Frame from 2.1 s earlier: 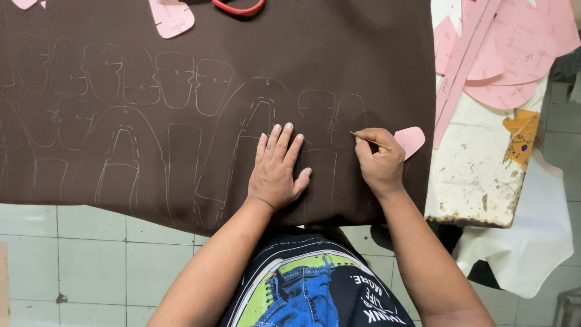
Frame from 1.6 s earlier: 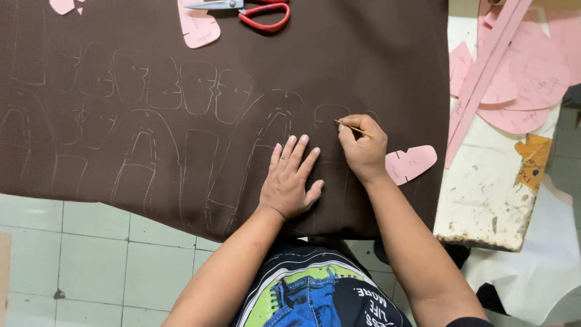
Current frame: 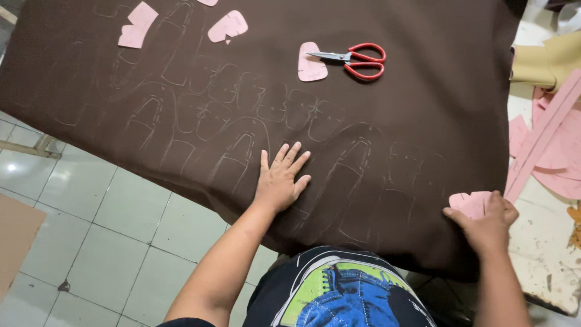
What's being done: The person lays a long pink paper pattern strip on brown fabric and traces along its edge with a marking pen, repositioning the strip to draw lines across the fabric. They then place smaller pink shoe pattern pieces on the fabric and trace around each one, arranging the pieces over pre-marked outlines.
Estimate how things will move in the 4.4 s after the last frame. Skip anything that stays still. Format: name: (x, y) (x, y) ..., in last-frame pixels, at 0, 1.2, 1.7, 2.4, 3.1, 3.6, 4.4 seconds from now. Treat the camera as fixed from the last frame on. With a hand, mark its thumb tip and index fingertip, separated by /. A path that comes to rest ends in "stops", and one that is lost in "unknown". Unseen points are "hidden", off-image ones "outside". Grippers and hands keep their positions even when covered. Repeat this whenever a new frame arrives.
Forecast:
small notched pink pattern piece: (471, 204) (366, 157) (341, 118) (342, 120) (336, 100) (298, 52) (298, 52)
small notched pink pattern piece: (227, 26) (227, 26) (227, 26) (231, 22) (280, 113) (346, 155) (473, 204)
left hand: (310, 178)/(307, 152) (274, 133)/(272, 125) (241, 57)/(240, 52) (219, 18)/outside (265, 100)/(267, 103) (297, 140)/(298, 123) (344, 182)/(354, 158)
right hand: (442, 208)/(500, 188) (377, 155)/(378, 154) (348, 109)/(353, 104) (348, 107)/(352, 104) (341, 77)/(344, 76) (347, 146)/(349, 149) (499, 205)/(494, 205)

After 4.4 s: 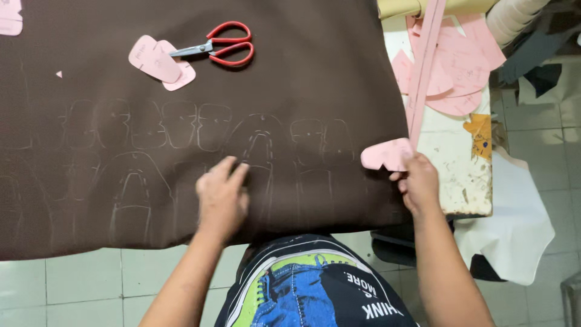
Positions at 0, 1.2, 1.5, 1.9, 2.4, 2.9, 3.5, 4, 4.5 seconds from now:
thin marking pen: hidden (340, 106) (335, 106) (329, 101) (325, 100) (330, 104) (363, 125) (391, 143) (391, 139)
small notched pink pattern piece: (153, 59) (153, 59) (153, 58) (157, 43) (153, 53) stops
small notched pink pattern piece: (388, 154) (262, 37) stops
small notched pink pattern piece: (178, 73) (178, 73) (178, 73) (178, 73) (156, 79) (209, 122) (333, 182) (361, 144) (362, 150)
left hand: (249, 194)/(247, 165) (225, 128)/(206, 113) (171, 74)/(121, 58) (157, 55)/(104, 34) (108, 71)/(87, 67) (170, 124)/(159, 110) (327, 180)/(326, 174) (354, 171)/(359, 152) (352, 150)/(353, 142)
right hand: (404, 153)/(401, 153) (330, 118)/(339, 97) (326, 117)/(335, 97) (316, 110)/(328, 92) (311, 108)/(323, 95) (320, 114)/(331, 96) (348, 177)/(347, 171) (381, 150)/(386, 137) (393, 153)/(398, 151)

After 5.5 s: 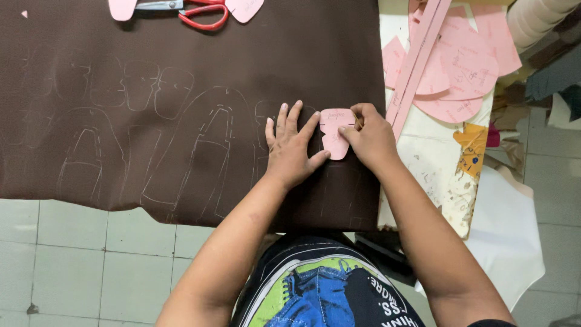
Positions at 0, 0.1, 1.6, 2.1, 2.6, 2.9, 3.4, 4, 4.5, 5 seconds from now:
thin marking pen: (360, 122) hidden hidden (371, 128) hidden hidden hidden (408, 127) (329, 80) (353, 106)
small notched pink pattern piece: (243, 8) (243, 8) (243, 8) (243, 8) (243, 8) (243, 8) (243, 8) (243, 8) (243, 8) outside
small notched pink pattern piece: (337, 133) (336, 133) (340, 134) (341, 134) (341, 135) (341, 136) (340, 135) (340, 135) (335, 134) (326, 141)
left hand: (328, 156)/(317, 113) (328, 156)/(317, 112) (330, 160)/(323, 118) (329, 159)/(326, 120) (328, 160)/(326, 120) (328, 161)/(325, 122) (327, 161)/(323, 124) (328, 158)/(329, 127) (323, 156)/(325, 120) (318, 149)/(321, 117)
right hand: (344, 131)/(355, 113) (345, 129)/(355, 108) (360, 139)/(362, 119) (357, 141)/(360, 112) (355, 145)/(360, 115) (354, 147)/(360, 117) (353, 145)/(359, 118) (393, 127)/(393, 116) (319, 83)/(321, 71) (229, 8)/outside

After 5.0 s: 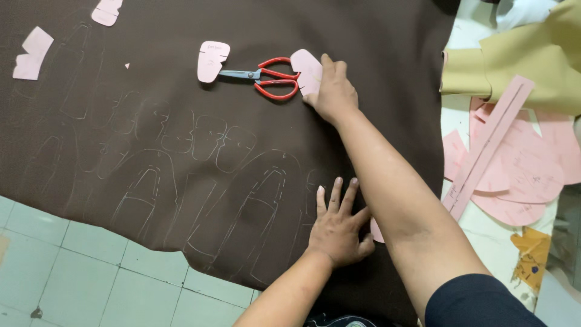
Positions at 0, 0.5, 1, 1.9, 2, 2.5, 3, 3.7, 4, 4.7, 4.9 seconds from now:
thin marking pen: (411, 202) (431, 229) (451, 256) (451, 256) (452, 256) (450, 259) (448, 261) hidden hidden (423, 240) (419, 233)
small notched pink pattern piece: (307, 73) (415, 184) (412, 233) (414, 234) (414, 234) (415, 235) (416, 235) (419, 237) (420, 237) (465, 216) (465, 216)
small notched pink pattern piece: (377, 230) (388, 218) (392, 222) stops
left hand: (369, 239)/(376, 206) (372, 241)/(377, 207) (376, 245)/(381, 211) (379, 246)/(379, 208) (384, 249)/(379, 208) (385, 250)/(382, 208) (382, 247)/(381, 210) (381, 249)/(379, 209) (381, 249)/(378, 209) (372, 238)/(368, 211) (372, 239)/(369, 211)
right hand: (305, 95)/(326, 52) (429, 196)/(426, 187) (431, 251)/(436, 250) (432, 250)/(435, 251) (432, 250)/(434, 252) (430, 251)/(434, 250) (431, 251)/(434, 250) (418, 266)/(436, 253) (410, 262)/(436, 250) (406, 248)/(423, 218) (396, 247)/(417, 212)

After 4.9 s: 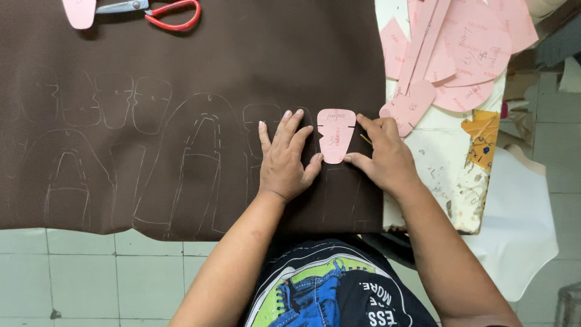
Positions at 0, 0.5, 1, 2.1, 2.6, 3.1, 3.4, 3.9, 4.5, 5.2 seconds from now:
thin marking pen: (366, 139) (363, 139) (362, 137) (363, 139) (361, 138) (362, 138) (362, 137) (363, 138) (389, 138) (364, 153)
left hand: (320, 157)/(310, 129) (318, 157)/(314, 129) (318, 157)/(314, 128) (317, 156)/(314, 128) (318, 156)/(313, 127) (319, 156)/(316, 130) (319, 155)/(316, 128) (319, 155)/(314, 127) (322, 154)/(324, 134) (324, 164)/(322, 138)
right hand: (347, 159)/(361, 117) (342, 162)/(357, 116) (342, 161)/(356, 116) (342, 159)/(355, 116) (341, 158)/(355, 115) (342, 157)/(356, 116) (342, 156)/(356, 115) (343, 156)/(356, 116) (373, 150)/(378, 125) (351, 165)/(354, 135)

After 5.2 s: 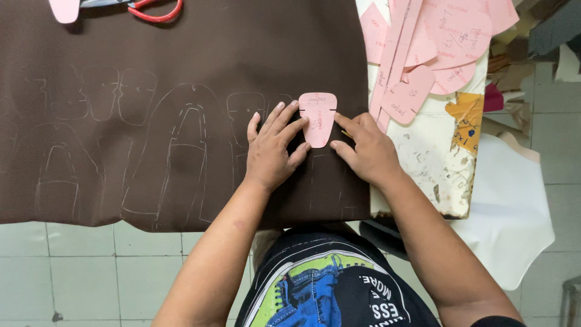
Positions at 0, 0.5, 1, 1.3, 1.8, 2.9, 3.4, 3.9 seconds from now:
thin marking pen: (347, 134) (402, 95) (306, 124) (298, 135) (307, 117) (296, 102) (303, 88) (332, 97)
small notched pink pattern piece: (318, 119) (317, 116) (319, 115) (318, 115) (315, 116) (303, 114) (307, 108) (314, 114)
left hand: (308, 146)/(305, 121) (310, 151)/(314, 132) (328, 164)/(319, 146) (328, 163)/(322, 152) (330, 156)/(309, 125) (320, 147)/(315, 124) (311, 135)/(313, 121) (311, 135)/(315, 118)
right hand: (335, 146)/(337, 117) (397, 100)/(388, 99) (300, 128)/(305, 129) (298, 133)/(300, 131) (303, 120)/(302, 118) (293, 103)/(295, 102) (298, 88)/(300, 88) (333, 97)/(335, 93)

